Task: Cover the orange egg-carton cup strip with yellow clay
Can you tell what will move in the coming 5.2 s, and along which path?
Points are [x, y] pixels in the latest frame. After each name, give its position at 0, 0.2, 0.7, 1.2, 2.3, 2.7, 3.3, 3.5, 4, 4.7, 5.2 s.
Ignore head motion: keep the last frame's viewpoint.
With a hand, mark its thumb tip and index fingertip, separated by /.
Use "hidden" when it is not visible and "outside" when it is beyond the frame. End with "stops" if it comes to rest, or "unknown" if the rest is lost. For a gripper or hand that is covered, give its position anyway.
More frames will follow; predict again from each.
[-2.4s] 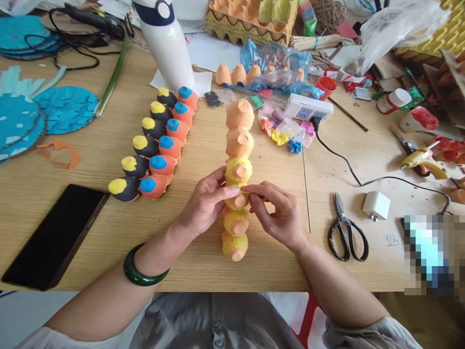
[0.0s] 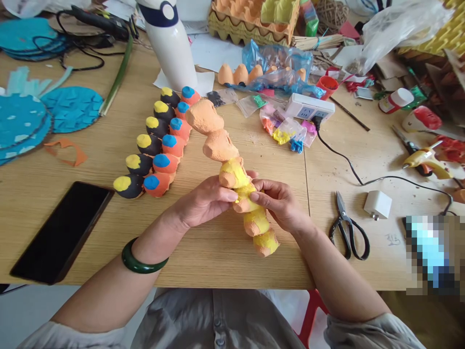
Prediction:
right hand: [248, 194]/[250, 199] [246, 193]/[250, 200] [246, 193]/[251, 200] [240, 195]/[250, 199] [251, 188]/[254, 202] [250, 190]/[251, 205] [247, 191]/[250, 205] [249, 189]/[252, 204] [246, 191]/[251, 206] [252, 184]/[255, 197] [256, 177]/[252, 190]

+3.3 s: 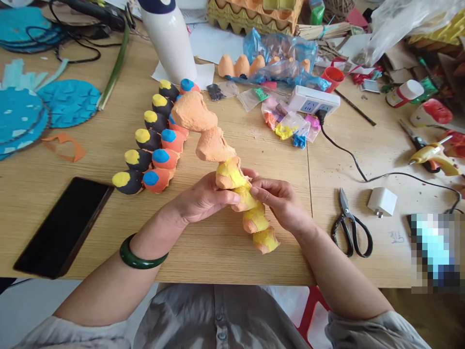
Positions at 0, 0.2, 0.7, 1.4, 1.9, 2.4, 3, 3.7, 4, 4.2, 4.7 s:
orange egg-carton strip partly covered in yellow clay: [237, 186] [238, 183] [237, 186] [241, 182] [247, 176] [250, 170] [245, 170] [232, 166] stops
small piece of yellow clay: hidden hidden hidden hidden hidden hidden hidden [266, 171] [259, 172] [253, 178] [251, 183]
left hand: [244, 199]/[255, 173] [241, 193]/[256, 174] [247, 197]/[253, 167] [246, 193]/[257, 166] [248, 190]/[254, 175] [248, 190]/[256, 160] [250, 191]/[251, 162] [232, 169]/[234, 150] [238, 172]/[247, 165] [253, 189]/[255, 176] [251, 182]/[249, 173]
right hand: [248, 188]/[252, 201] [251, 185]/[253, 201] [248, 187]/[253, 202] [254, 180]/[257, 194] [258, 173]/[253, 186] [259, 166]/[258, 178] [254, 171]/[261, 193] [262, 173]/[265, 167] [262, 170]/[261, 172] [255, 175]/[257, 182] [255, 176]/[254, 186]

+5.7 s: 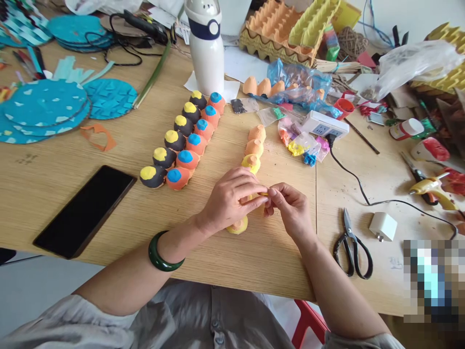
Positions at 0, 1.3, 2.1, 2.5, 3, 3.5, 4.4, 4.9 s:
orange egg-carton strip partly covered in yellow clay: [248, 174] [248, 174] [251, 176] [253, 196] stops
small piece of yellow clay: [267, 193] [266, 185] [267, 184] [271, 183] [272, 183] [272, 181] [267, 187] [266, 191]
left hand: [270, 197]/[270, 192] [243, 163]/[248, 161] [254, 183]/[259, 171] [257, 179]/[251, 181] [254, 177]/[251, 169] [257, 194]/[262, 178] [264, 193]/[269, 182] [262, 193]/[265, 191]
right hand: [269, 188]/[267, 199] [269, 184]/[269, 188] [270, 183]/[269, 186] [275, 179]/[273, 184] [276, 179]/[274, 182] [277, 179]/[273, 182] [273, 186]/[269, 190] [267, 194]/[266, 190]

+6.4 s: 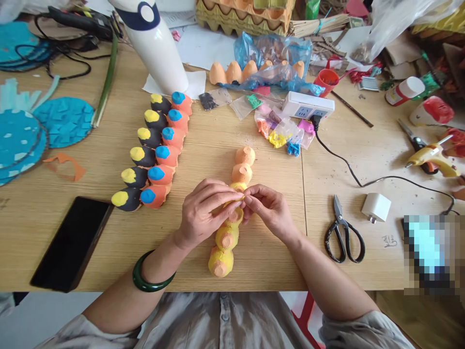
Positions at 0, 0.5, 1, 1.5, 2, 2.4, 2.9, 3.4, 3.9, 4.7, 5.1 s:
orange egg-carton strip partly covered in yellow clay: [235, 202] [235, 202] [235, 202] [235, 202] [235, 202] [233, 207] [237, 214] [238, 216] [241, 216] [241, 217] [244, 218]
small piece of yellow clay: [243, 199] [242, 199] [242, 198] [231, 187] hidden hidden hidden hidden hidden hidden hidden
left hand: [239, 199]/[244, 197] [239, 199]/[246, 196] [239, 198]/[245, 197] [231, 189]/[232, 185] [217, 180]/[219, 177] [229, 185]/[231, 176] [234, 189]/[230, 190] [234, 190]/[232, 188] [237, 191]/[234, 189] [236, 188]/[235, 189] [239, 190]/[240, 189]
right hand: [242, 198]/[242, 200] [244, 197]/[243, 199] [241, 198]/[242, 201] [249, 186]/[249, 193] [256, 180]/[257, 180] [250, 184]/[250, 186] [251, 183]/[251, 184] [251, 183]/[253, 183] [251, 186]/[252, 186] [244, 195]/[244, 198] [240, 197]/[239, 200]

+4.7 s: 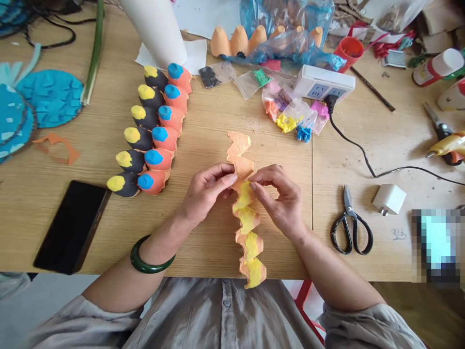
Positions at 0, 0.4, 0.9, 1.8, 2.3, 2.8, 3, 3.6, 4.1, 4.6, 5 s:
left hand: [240, 175]/[239, 176] [244, 177]/[245, 177] [244, 176]/[242, 180] [236, 169]/[232, 184] [240, 180]/[233, 194] [235, 173]/[229, 192] [239, 179]/[228, 194] [241, 176]/[230, 192] [239, 178]/[232, 193] [242, 192]/[242, 188] [242, 182]/[235, 193]
right hand: [250, 182]/[249, 186] [244, 185]/[244, 188] [248, 185]/[238, 186] [244, 186]/[246, 176] [237, 198]/[249, 174] [239, 193]/[250, 173] [237, 196]/[248, 173] [243, 188]/[250, 170] [240, 191]/[248, 173] [244, 184]/[249, 172] [236, 192]/[246, 173]

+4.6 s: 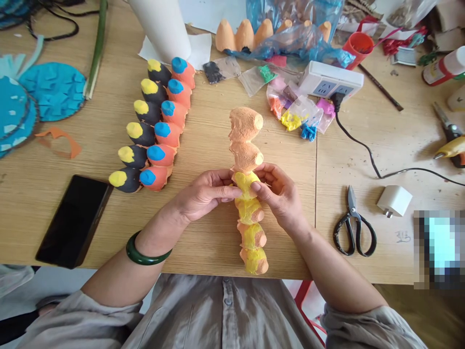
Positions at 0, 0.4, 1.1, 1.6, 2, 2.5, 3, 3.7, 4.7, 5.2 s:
orange egg-carton strip partly covered in yellow clay: [248, 196] [245, 199] [247, 199] [247, 198] [248, 199] [249, 197] [246, 198] [250, 196] [253, 180] [252, 180]
small piece of yellow clay: hidden hidden hidden [229, 188] hidden hidden hidden hidden [231, 177] [224, 168]
left hand: [245, 190]/[245, 186] [246, 180]/[238, 191] [243, 179]/[236, 189] [237, 177]/[232, 188] [240, 180]/[236, 187] [242, 176]/[234, 186] [246, 180]/[237, 190] [251, 192]/[251, 188] [234, 165]/[241, 167] [238, 169]/[239, 160]
right hand: [248, 182]/[252, 171] [240, 190]/[250, 171] [246, 183]/[249, 171] [248, 181]/[251, 170] [246, 185]/[250, 171] [248, 183]/[253, 169] [238, 190]/[250, 172] [255, 172]/[253, 169] [259, 173]/[256, 174] [257, 178]/[257, 173]

